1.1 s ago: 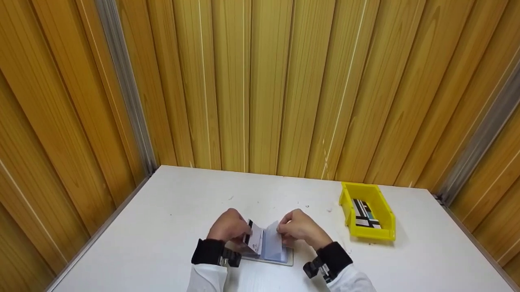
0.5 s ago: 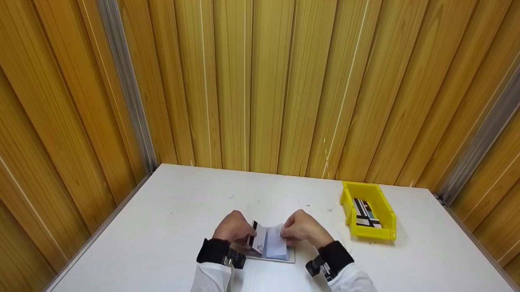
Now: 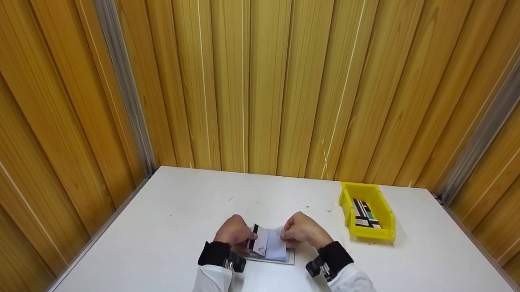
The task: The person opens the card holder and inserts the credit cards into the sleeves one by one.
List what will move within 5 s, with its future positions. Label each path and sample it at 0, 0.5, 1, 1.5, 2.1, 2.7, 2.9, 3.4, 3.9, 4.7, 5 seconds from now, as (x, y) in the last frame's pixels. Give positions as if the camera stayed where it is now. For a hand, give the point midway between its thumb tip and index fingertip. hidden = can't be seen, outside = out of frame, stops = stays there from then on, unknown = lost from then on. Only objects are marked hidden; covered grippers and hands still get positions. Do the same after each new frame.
white credit card with black stripe: (260, 240) (262, 240) (263, 241) (264, 241) (270, 242) (272, 242) (273, 242) (271, 242) (272, 242) (276, 240) (276, 241)
left hand: (257, 243) (261, 241) (261, 240) (261, 239) (264, 241) (262, 239) (262, 238) (261, 238) (262, 239) (268, 243) (262, 235)

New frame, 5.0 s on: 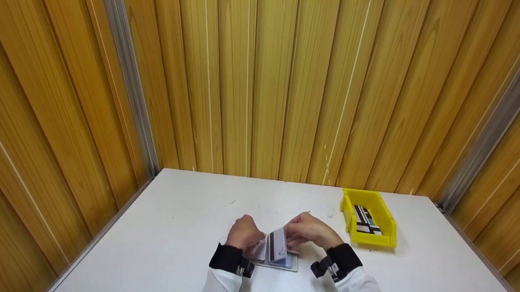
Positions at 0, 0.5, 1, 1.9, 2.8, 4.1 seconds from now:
beige card holder with clear sleeves: (271, 252) (272, 252) (270, 251) (290, 257) stops
white credit card with black stripe: (277, 245) (280, 249) (277, 251) (291, 256) hidden hidden
left hand: (263, 239) (258, 244) (252, 237) (287, 240) (295, 257) (294, 261)
right hand: (287, 236) (298, 252) (295, 253) (312, 258) (307, 252) (300, 253)

